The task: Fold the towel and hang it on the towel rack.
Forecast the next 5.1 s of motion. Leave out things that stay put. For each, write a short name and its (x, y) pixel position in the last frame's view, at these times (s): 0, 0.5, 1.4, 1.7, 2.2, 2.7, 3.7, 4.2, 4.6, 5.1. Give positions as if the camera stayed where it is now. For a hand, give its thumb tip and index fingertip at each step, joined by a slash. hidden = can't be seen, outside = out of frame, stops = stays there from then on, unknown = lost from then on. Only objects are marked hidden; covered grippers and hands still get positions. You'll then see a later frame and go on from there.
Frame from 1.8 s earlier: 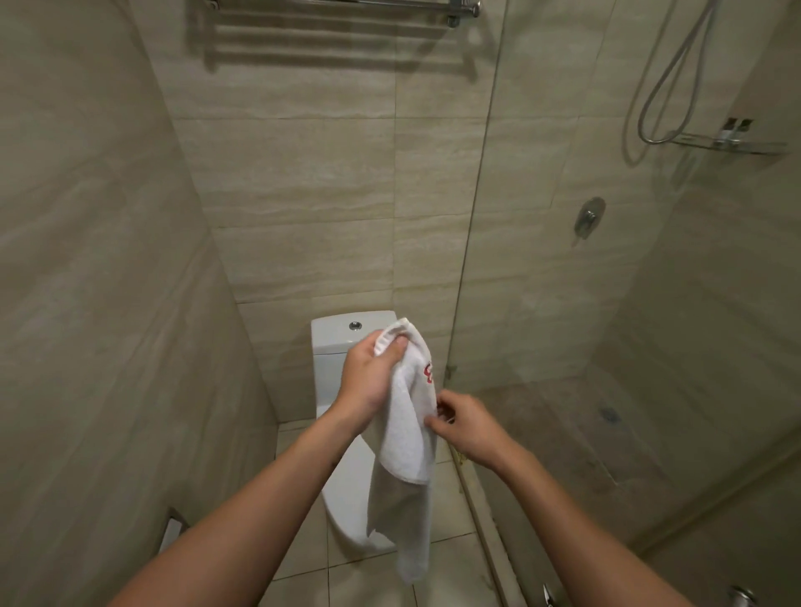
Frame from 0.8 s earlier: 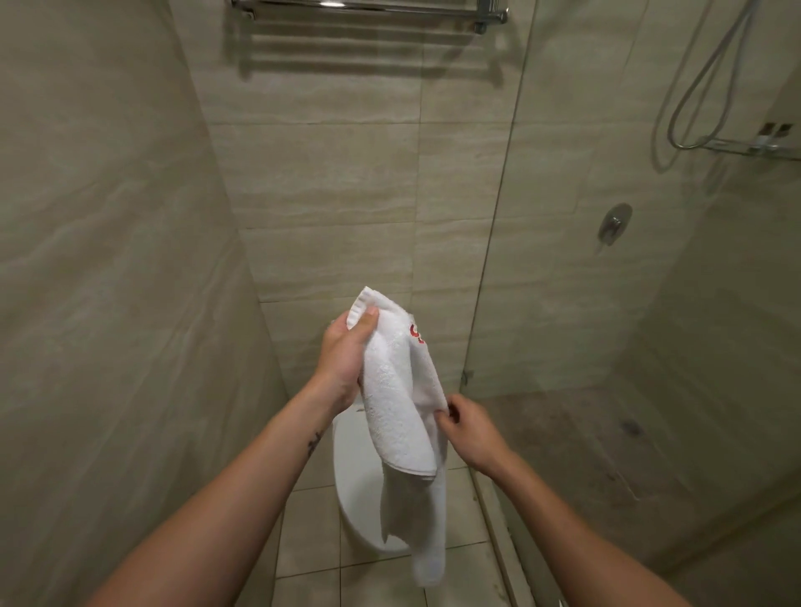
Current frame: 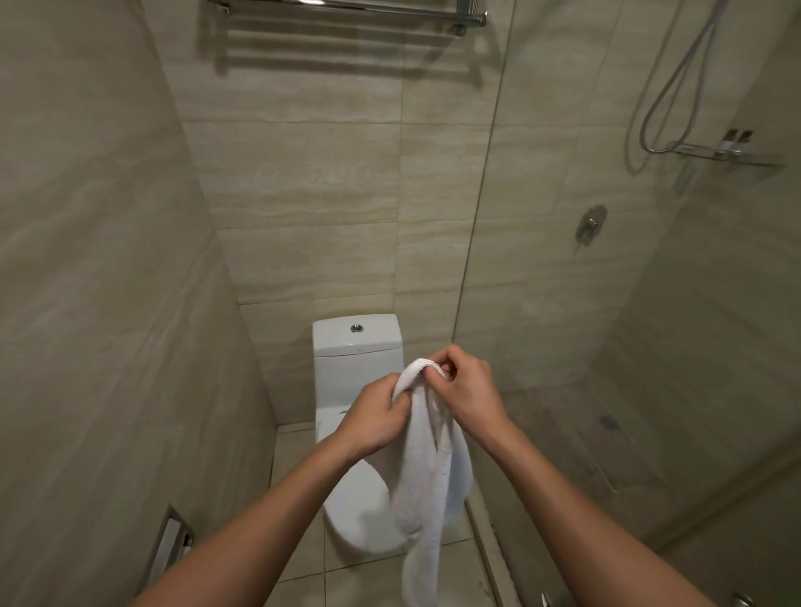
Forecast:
white towel with red flower logo: (428, 463) (409, 418) (436, 458) (418, 466) (407, 458) (440, 473) (423, 433) (410, 441) (407, 435) (424, 427)
left hand: (407, 390)/(415, 394) (369, 345)/(393, 340) (395, 384)/(404, 393) (376, 370)/(387, 379) (396, 394)/(401, 406) (422, 402)/(420, 406) (371, 369)/(377, 372) (369, 351)/(363, 351) (370, 348)/(360, 349) (369, 342)/(364, 345)
right hand: (431, 371)/(431, 373) (436, 421)/(435, 426) (432, 403)/(432, 396) (441, 431)/(446, 443) (432, 404)/(436, 406) (438, 373)/(431, 371) (463, 353)/(458, 363) (468, 358)/(470, 343) (464, 359)/(467, 361) (479, 330)/(482, 334)

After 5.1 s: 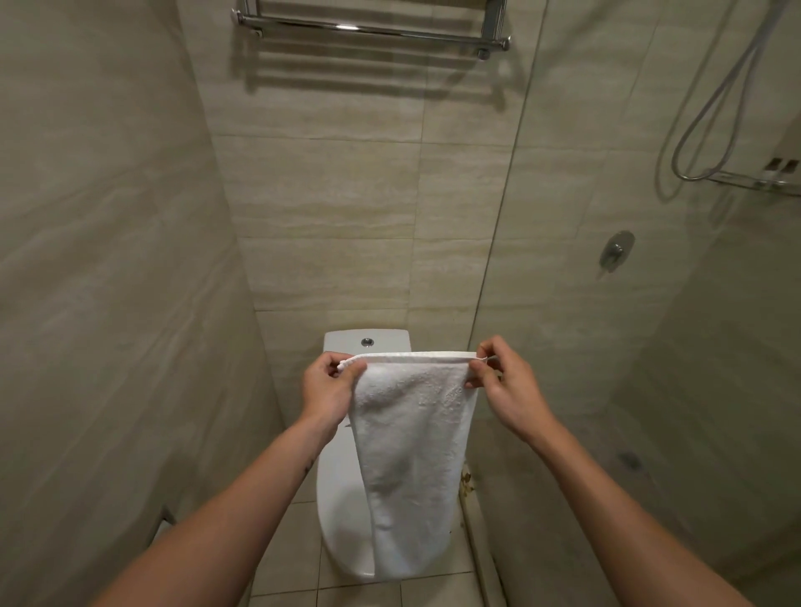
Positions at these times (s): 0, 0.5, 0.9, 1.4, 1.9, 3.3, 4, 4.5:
white towel with red flower logo: (411, 457) (451, 420) (461, 381) (450, 335) (400, 252) (341, 118) (340, 128) (344, 136)
left hand: (363, 362)/(357, 366) (401, 325)/(398, 326) (404, 297)/(401, 298) (392, 232)/(386, 237) (346, 151)/(344, 155) (313, 43)/(309, 6) (338, 22)/(313, 26) (340, 13)/(308, 26)
right hand: (475, 359)/(477, 364) (520, 327)/(518, 333) (525, 294)/(526, 298) (523, 246)/(504, 242) (455, 159)/(438, 158) (372, 31)/(373, 11) (380, 83)/(375, 59) (374, 104)/(367, 91)

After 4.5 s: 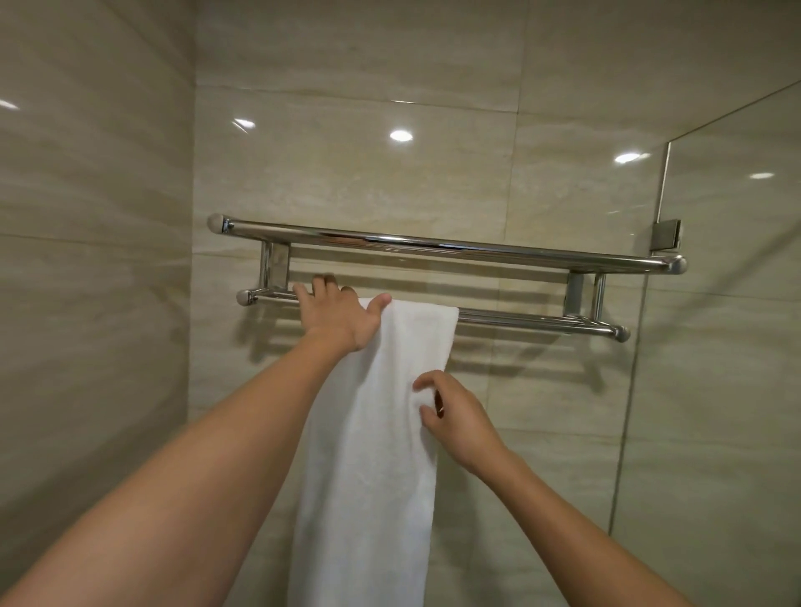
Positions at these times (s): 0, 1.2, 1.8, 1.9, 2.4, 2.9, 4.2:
white towel with red flower logo: (373, 457) (381, 432) (378, 435) (375, 439) (368, 421) (373, 410) (365, 410)
left hand: (386, 295)/(342, 302) (325, 300)/(327, 281) (326, 315)/(334, 295) (326, 336)/(334, 296) (316, 325)/(329, 275) (311, 292)/(336, 291) (338, 307)/(326, 290)
right hand: (426, 408)/(416, 389) (458, 303)/(450, 276) (458, 317)/(452, 305) (458, 337)/(455, 311) (444, 344)/(443, 296) (445, 298)/(435, 295) (414, 338)/(426, 292)

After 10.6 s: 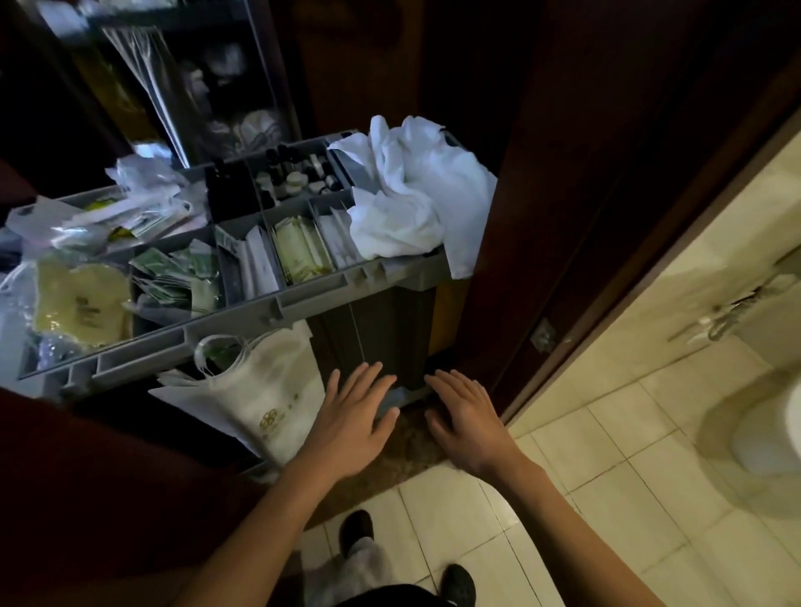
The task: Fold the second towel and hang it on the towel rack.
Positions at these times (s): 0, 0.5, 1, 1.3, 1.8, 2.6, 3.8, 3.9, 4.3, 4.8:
white towel with red flower logo: (396, 223) (396, 223) (396, 223) (396, 223) (395, 216) (361, 230) (338, 278) (342, 280) (376, 303) (417, 370)
left hand: (395, 403)/(394, 369) (367, 324)/(374, 297) (374, 270)/(380, 248) (386, 241)/(388, 217) (392, 227)/(390, 216) (352, 194)/(351, 186) (298, 216)/(304, 221) (305, 222)/(309, 227) (341, 258)/(337, 264) (405, 330)/(408, 327)
right hand: (428, 410)/(427, 369) (395, 334)/(400, 300) (410, 267)/(414, 241) (414, 235)/(417, 213) (403, 229)/(397, 215) (374, 198)/(374, 193) (347, 245)/(374, 245) (354, 258)/(385, 259) (384, 290)/(406, 297) (449, 354)/(460, 360)

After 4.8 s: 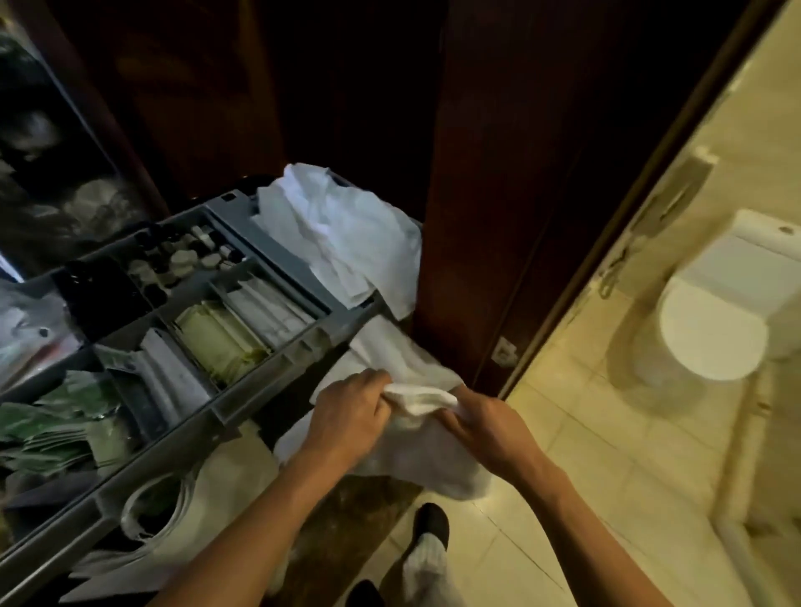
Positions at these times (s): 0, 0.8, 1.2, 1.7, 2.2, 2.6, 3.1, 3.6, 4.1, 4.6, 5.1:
white towel with red flower logo: (403, 432) (658, 581) outside outside outside outside outside outside outside outside outside
left hand: (381, 398)/(383, 393) (627, 497)/(649, 494) outside outside outside outside outside outside outside outside outside
right hand: (437, 408)/(445, 408) (701, 526)/(695, 520) outside outside outside outside outside outside outside outside outside

